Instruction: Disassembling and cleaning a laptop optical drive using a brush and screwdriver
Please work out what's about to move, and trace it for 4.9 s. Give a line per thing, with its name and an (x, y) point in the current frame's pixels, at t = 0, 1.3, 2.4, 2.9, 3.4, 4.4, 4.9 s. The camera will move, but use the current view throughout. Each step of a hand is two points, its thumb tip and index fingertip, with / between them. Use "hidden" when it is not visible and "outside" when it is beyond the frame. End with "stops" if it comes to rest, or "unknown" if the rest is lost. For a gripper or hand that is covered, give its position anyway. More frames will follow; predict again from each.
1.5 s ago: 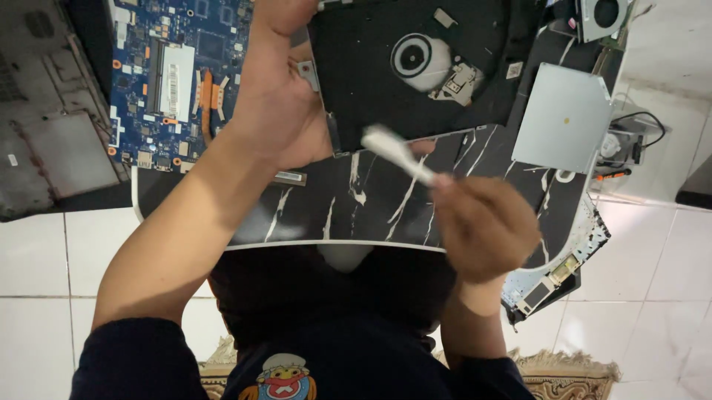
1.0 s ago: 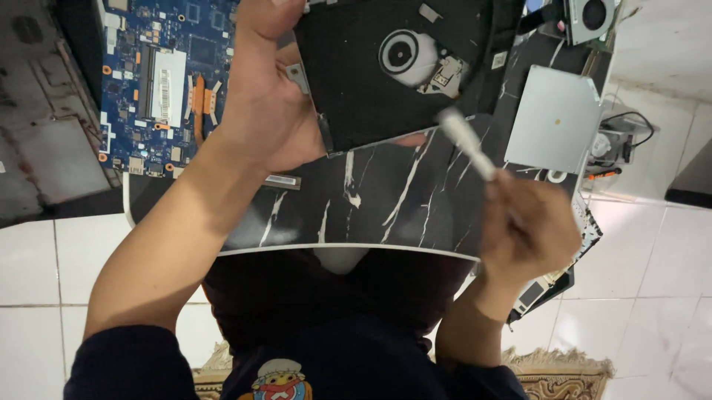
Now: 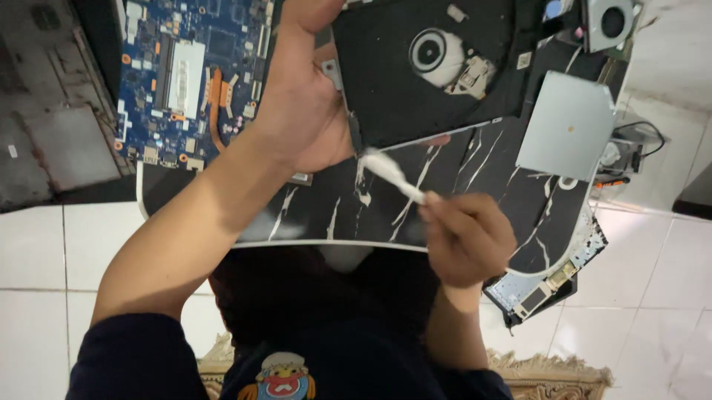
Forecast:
black and silver laptop optical drive: (434, 56) (447, 81) (452, 107) (448, 111) (439, 107) (432, 96) (431, 95)
white toothbrush: (421, 197) (441, 174) (534, 56) (537, 76) (610, 76) (523, 148) (533, 133)
left hand: (350, 13)/(414, 15) (359, 31)/(368, 84) (372, 49)/(425, 87) (363, 55)/(422, 87) (342, 46)/(387, 73) (338, 36)/(374, 66) (343, 37)/(384, 71)
right hand: (425, 202)/(430, 202) (449, 180)/(460, 189) (556, 43)/(559, 47) (543, 68)/(565, 70) (631, 73)/(639, 72) (529, 142)/(547, 137) (542, 134)/(564, 122)

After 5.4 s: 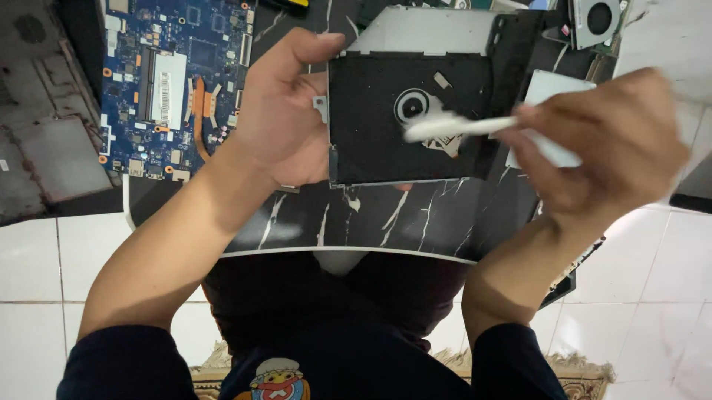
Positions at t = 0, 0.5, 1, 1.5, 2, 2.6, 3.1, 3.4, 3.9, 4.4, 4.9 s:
black and silver laptop optical drive: (421, 100) (417, 95) (419, 92) (419, 91) (416, 92) (414, 93) (422, 97) (423, 98) (420, 98) (271, 32) (190, 49)
white toothbrush: (495, 123) (514, 91) (448, 170) (458, 195) (447, 194) (437, 199) (436, 199) (435, 195) (435, 198) (457, 184) (454, 184)
left hand: (332, 43)/(381, 76) (330, 40)/(367, 83) (336, 36)/(369, 79) (334, 35)/(366, 79) (331, 40)/(365, 68) (330, 42)/(374, 78) (342, 61)/(382, 83) (340, 62)/(371, 75) (343, 56)/(385, 91) outside (60, 7)/outside
right hand: (500, 123)/(525, 112) (552, 92)/(556, 100) (429, 148)/(441, 92) (437, 146)/(443, 94) (428, 140)/(437, 80) (413, 141)/(424, 89) (414, 104)/(421, 100) (410, 106)/(434, 111) (411, 107)/(427, 93) (461, 183)/(473, 166) (471, 161)/(481, 162)

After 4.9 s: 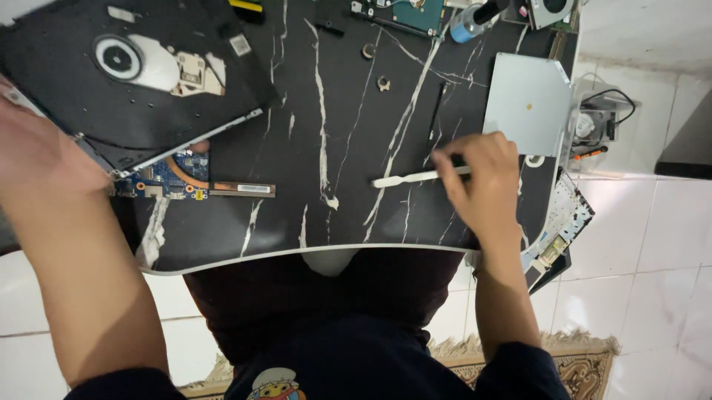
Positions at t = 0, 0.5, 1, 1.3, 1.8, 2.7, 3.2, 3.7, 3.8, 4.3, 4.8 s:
black and silver laptop optical drive: (133, 69) (324, 85) (392, 130) (394, 138) (392, 141) (386, 131) (365, 123) stops
thin black screwdriver: (437, 111) (478, 91) (541, 136) (515, 138) (494, 145) (472, 144) (427, 110) (407, 118) (405, 117) (403, 115) (397, 118)
left hand: outside (211, 35)/(265, 55) (296, 101)/(304, 101) (300, 109)/(324, 121) (305, 91)/(377, 117) (297, 85)/(304, 134) (325, 67)/(350, 93) (327, 73)/(341, 101) (326, 72)/(335, 101) (324, 71)/(329, 100) (323, 71)/(336, 101)
right hand: (436, 151)/(447, 151) (469, 109)/(476, 63) (543, 136)/(655, 107) (519, 142)/(623, 142) (505, 142)/(584, 152) (466, 140)/(524, 124) (419, 113)/(467, 97) (403, 119)/(444, 113) (401, 118)/(442, 112) (396, 118)/(430, 106) (388, 122)/(422, 112)

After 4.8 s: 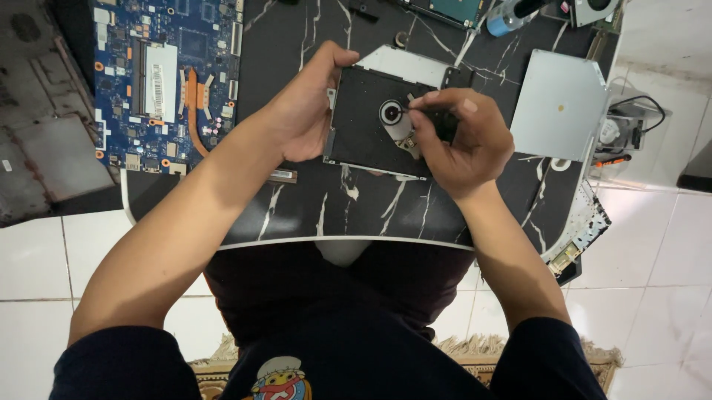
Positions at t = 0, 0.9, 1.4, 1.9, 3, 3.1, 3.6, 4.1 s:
thin black screwdriver: (434, 109) (430, 110) (431, 110) (429, 109) (427, 111) (427, 111) (431, 107) (488, 89)
right hand: (421, 112)/(465, 102) (419, 113)/(459, 107) (419, 115)/(459, 107) (418, 116)/(457, 110) (418, 118)/(456, 109) (417, 118)/(455, 110) (420, 117)/(461, 107) (480, 90)/(566, 86)

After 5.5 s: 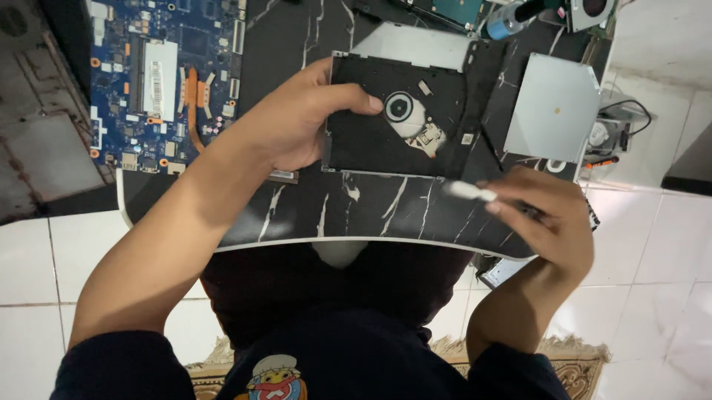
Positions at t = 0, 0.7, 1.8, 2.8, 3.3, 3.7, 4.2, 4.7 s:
black and silver laptop optical drive: (405, 104) (403, 108) (404, 113) (402, 96) (392, 81) (393, 85) stops
white toothbrush: (503, 201) (451, 143) (441, 92) (503, 107) (490, 154) (479, 124) (482, 130) (479, 181)
left hand: (377, 104)/(387, 86) (372, 97)/(375, 86) (370, 56)/(407, 85) (347, 43)/(384, 69) (327, 29)/(369, 51) (331, 29)/(370, 52) (338, 37)/(378, 63) (334, 35)/(372, 61)
right hand: (486, 214)/(477, 197) (456, 136)/(468, 139) (419, 110)/(444, 117) (492, 102)/(506, 110) (489, 151)/(492, 154) (466, 135)/(478, 140) (470, 131)/(488, 140) (478, 182)/(479, 179)

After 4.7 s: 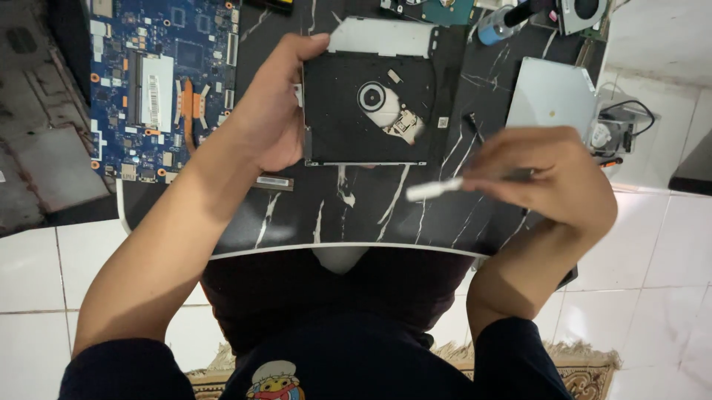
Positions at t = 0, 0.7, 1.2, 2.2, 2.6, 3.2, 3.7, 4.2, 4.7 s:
black and silver laptop optical drive: (380, 93) (387, 104) (387, 113) (388, 121) (387, 120) (385, 118) (384, 120) (389, 123) (391, 118)
white toothbrush: (467, 181) (454, 186) stops
thin black screwdriver: (476, 130) (485, 140) (524, 132) (460, 132) (449, 132) (467, 99) (465, 100) (480, 117) (573, 102)
left hand: (320, 41)/(360, 65) (342, 123)/(354, 89) (343, 134)/(354, 98) (340, 142)/(356, 105) (340, 139)/(359, 104) (344, 119)/(345, 120) (341, 120)/(357, 120) (340, 143)/(359, 111) (325, 137)/(348, 114)
right hand: (468, 182)/(470, 179) (484, 145)/(482, 118) (559, 134)/(609, 85) (490, 148)/(548, 134) (483, 147)/(536, 139) (475, 103)/(546, 67) (472, 103)/(547, 64) (479, 125)/(556, 97) (607, 95)/(631, 90)

